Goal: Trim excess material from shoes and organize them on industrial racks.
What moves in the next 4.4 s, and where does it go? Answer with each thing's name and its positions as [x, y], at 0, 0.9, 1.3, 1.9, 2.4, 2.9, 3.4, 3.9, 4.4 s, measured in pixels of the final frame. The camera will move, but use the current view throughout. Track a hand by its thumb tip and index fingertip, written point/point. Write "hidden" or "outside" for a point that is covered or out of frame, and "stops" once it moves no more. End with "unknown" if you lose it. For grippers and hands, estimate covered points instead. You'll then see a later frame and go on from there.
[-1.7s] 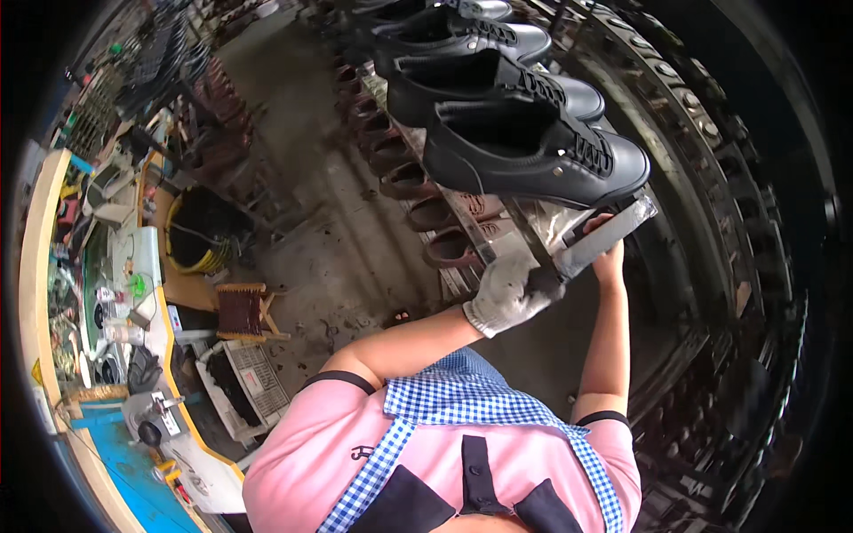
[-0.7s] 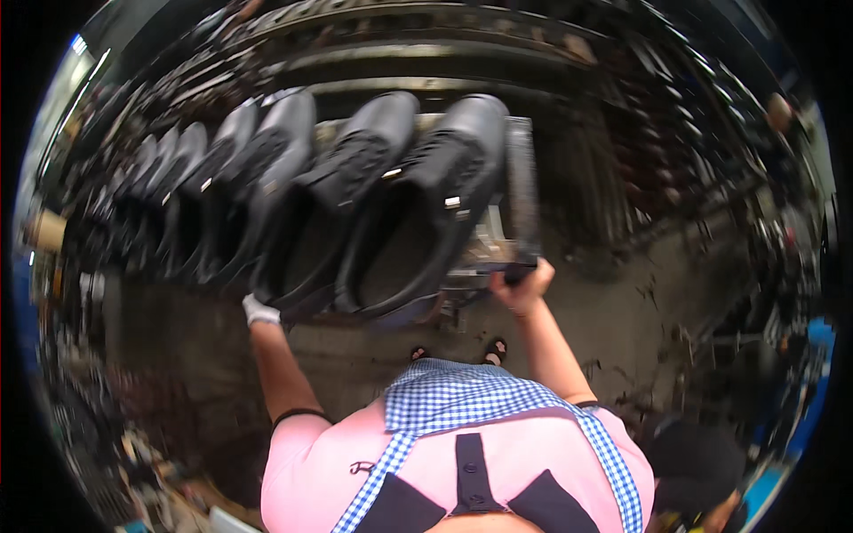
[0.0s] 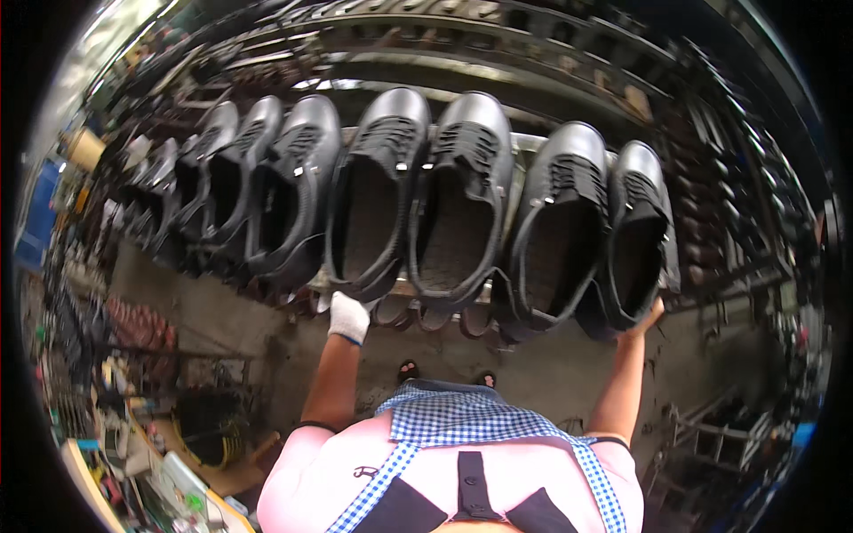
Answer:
wheeled metal rack loaded with shoes: [380, 247] [398, 204] [398, 203] [388, 165] [409, 124] [409, 124] hidden hidden hidden
small metal trimming knife: hidden hidden hidden hidden [528, 489] [595, 477] [669, 454] [725, 387] [776, 319]
left hand: [352, 278]/[365, 267] [358, 249]/[366, 242] [362, 253]/[371, 246] [378, 263]/[388, 254] [581, 492]/[585, 489] [639, 463]/[640, 461] [733, 404]/[735, 401] [795, 316]/[797, 298] [799, 293]/[801, 280]
right hand: [634, 290]/[633, 289] [638, 266]/[655, 271] [638, 258]/[654, 264] [500, 470]/[500, 471] [521, 493]/[519, 492] [592, 480]/[587, 480] [667, 452]/[658, 457] [725, 387]/[719, 389] [777, 317]/[774, 315]

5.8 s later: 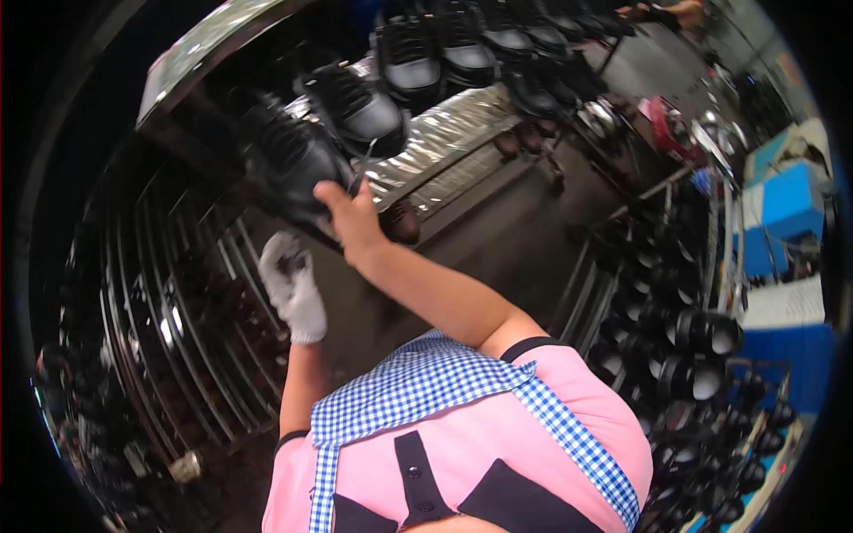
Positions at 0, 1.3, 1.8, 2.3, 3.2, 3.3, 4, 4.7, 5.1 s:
small metal trimming knife: [365, 163] [413, 351] [434, 330] hidden hidden hidden [352, 354] [377, 317] [384, 316]
black lace-up leather shoe: [293, 163] [351, 343] [344, 338] [275, 289] [280, 325] [286, 324] [285, 325] [282, 329] [290, 325]
left hand: [303, 261]/[280, 240] [388, 331]/[407, 288] [383, 334]/[403, 287] [214, 267]/[231, 249] [307, 323]/[313, 305] [313, 325]/[320, 306] [343, 334]/[343, 316] [352, 334]/[352, 324] [356, 335]/[355, 328]
right hand: [321, 189]/[338, 176] [435, 316]/[424, 309] [427, 310]/[424, 302] [391, 336]/[378, 295] [351, 328]/[318, 276] [353, 320]/[321, 287] [368, 317]/[354, 310] [364, 314]/[361, 305] [364, 308]/[363, 300]

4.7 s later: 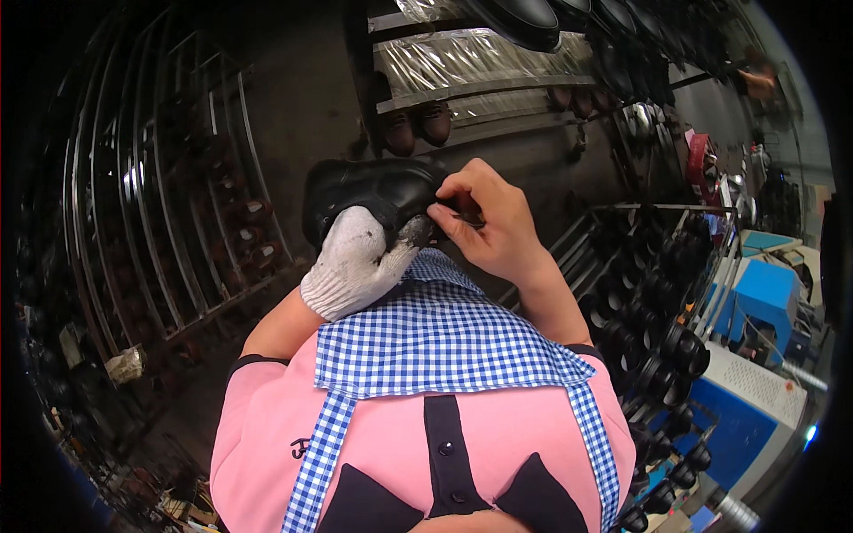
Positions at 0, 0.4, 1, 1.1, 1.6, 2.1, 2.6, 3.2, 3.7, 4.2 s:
small metal trimming knife: [460, 217] [465, 218] [467, 193] [461, 193] [472, 183] [444, 237] [466, 240] [508, 193] hidden hidden
black lace-up leather shoe: [373, 196] [371, 193] [367, 198] [366, 198] [371, 199] [374, 191] [389, 188] [417, 188] [424, 156] outside
left hand: [423, 230]/[424, 216] [419, 231]/[416, 222] [416, 226]/[417, 218] [416, 227]/[416, 221] [418, 223]/[421, 213] [406, 238]/[412, 212] [423, 221]/[429, 206] [430, 222]/[431, 214] [375, 135]/[378, 99] outside
right hand: [439, 209]/[445, 196] [438, 201]/[446, 191] [437, 196]/[441, 186] [437, 195]/[439, 185] [439, 187]/[437, 182] [452, 206]/[449, 190] [463, 205]/[457, 193] [497, 184]/[507, 181] [428, 254]/[455, 195] [394, 83]/[388, 78]

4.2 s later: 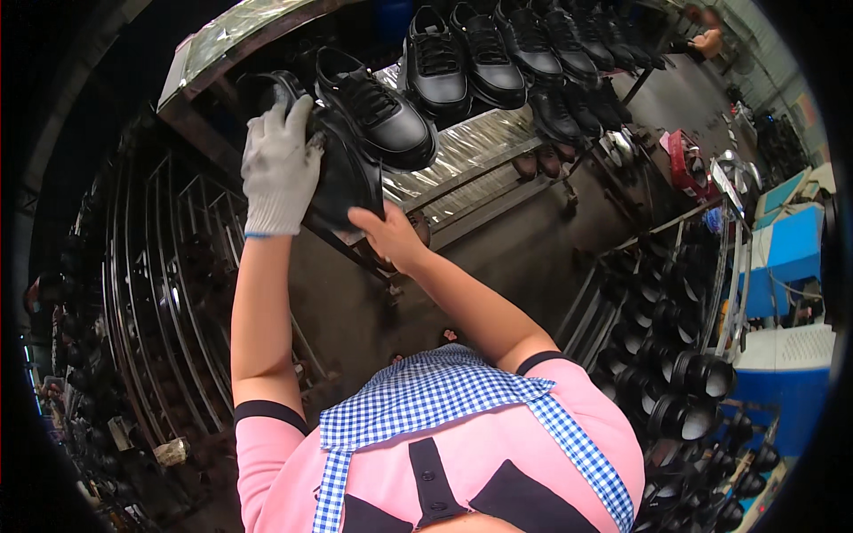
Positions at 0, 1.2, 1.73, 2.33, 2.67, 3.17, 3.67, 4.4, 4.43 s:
small metal trimming knife: hidden [510, 288] [438, 355] [480, 318] [491, 301] [499, 292] [473, 290] [487, 279] [486, 276]
black lace-up leather shoe: [327, 163] [321, 145] stops
black lace-up leather shoe: [376, 111] [398, 308] [392, 344] [407, 347] stops
left hand: [312, 144]/[310, 103] [421, 298]/[434, 238] [423, 352]/[440, 296] [429, 352]/[445, 302] [433, 355]/[453, 307] [432, 355]/[454, 306] [430, 357]/[457, 310] [427, 351]/[453, 304] [427, 350]/[453, 304]
right hand: [352, 226]/[350, 219] [458, 291]/[466, 260] [469, 325]/[468, 316] [472, 326]/[469, 319] [477, 330]/[474, 321] [475, 331]/[474, 323] [474, 332]/[469, 323] [472, 325]/[468, 319] [471, 324]/[468, 318]

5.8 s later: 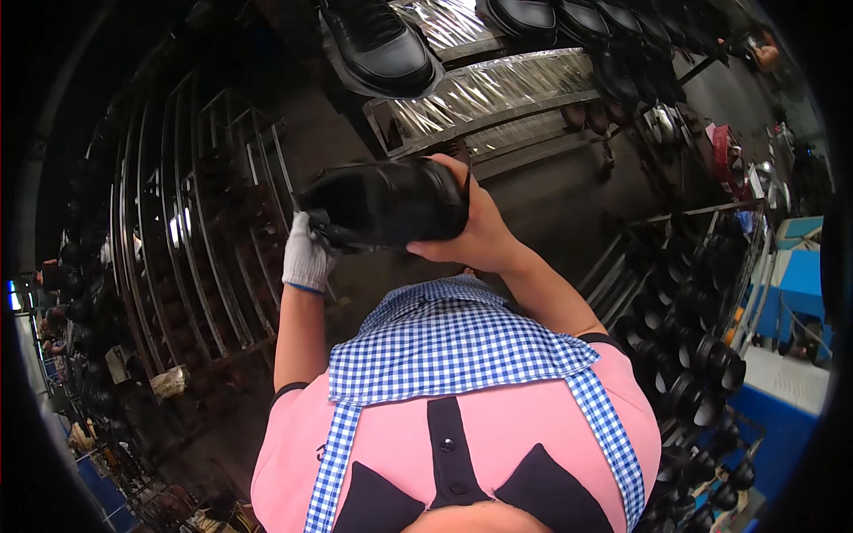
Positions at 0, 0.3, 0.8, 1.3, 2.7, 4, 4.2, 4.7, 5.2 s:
small metal trimming knife: hidden hidden hidden hidden [496, 231] [577, 85] [575, 68] [566, 58] [597, 74]
black lace-up leather shoe: [384, 204] [383, 218] [376, 216] [406, 230] [459, 189] [466, 16] stops
left hand: [301, 199]/[318, 189] [360, 263]/[358, 217] [314, 259]/[279, 219] [337, 273]/[296, 217] [482, 219]/[492, 196] outside outside outside outside
right hand: [414, 252]/[429, 158] [402, 260]/[394, 176] [478, 254]/[463, 188] [479, 274]/[476, 228] [515, 218]/[509, 189] [549, 74]/[542, 76] [555, 57]/[540, 61] [531, 44]/[531, 55] [575, 60]/[561, 66]

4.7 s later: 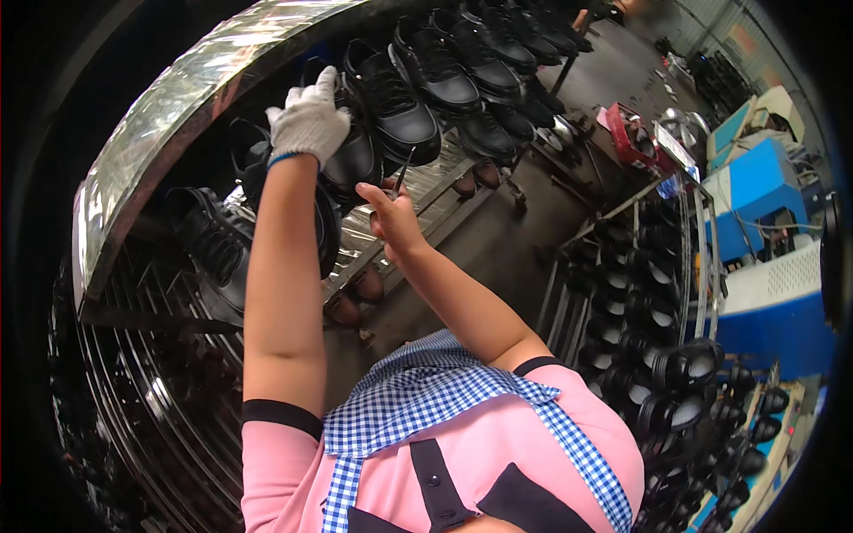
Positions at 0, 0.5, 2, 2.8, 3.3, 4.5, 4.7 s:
small metal trimming knife: [404, 173] [442, 171] hidden hidden [528, 199] [529, 226] [532, 225]
black lace-up leather shoe: [344, 140] [336, 160] [337, 150] stops
black lace-up leather shoe: [485, 136] [485, 136] [485, 136] [500, 142] [496, 223] [478, 254] [480, 253]
left hand: [342, 111]/[331, 74] [330, 126]/[324, 93] [488, 208]/[500, 188] [480, 243]/[479, 227] [503, 217]/[497, 184] [498, 254]/[499, 226] [500, 254]/[501, 226]
right hand: [362, 185]/[373, 184] [412, 173]/[403, 183] [515, 174]/[512, 176] [509, 152]/[517, 149] [512, 217]/[509, 196] [525, 238]/[522, 227] [526, 239]/[524, 230]

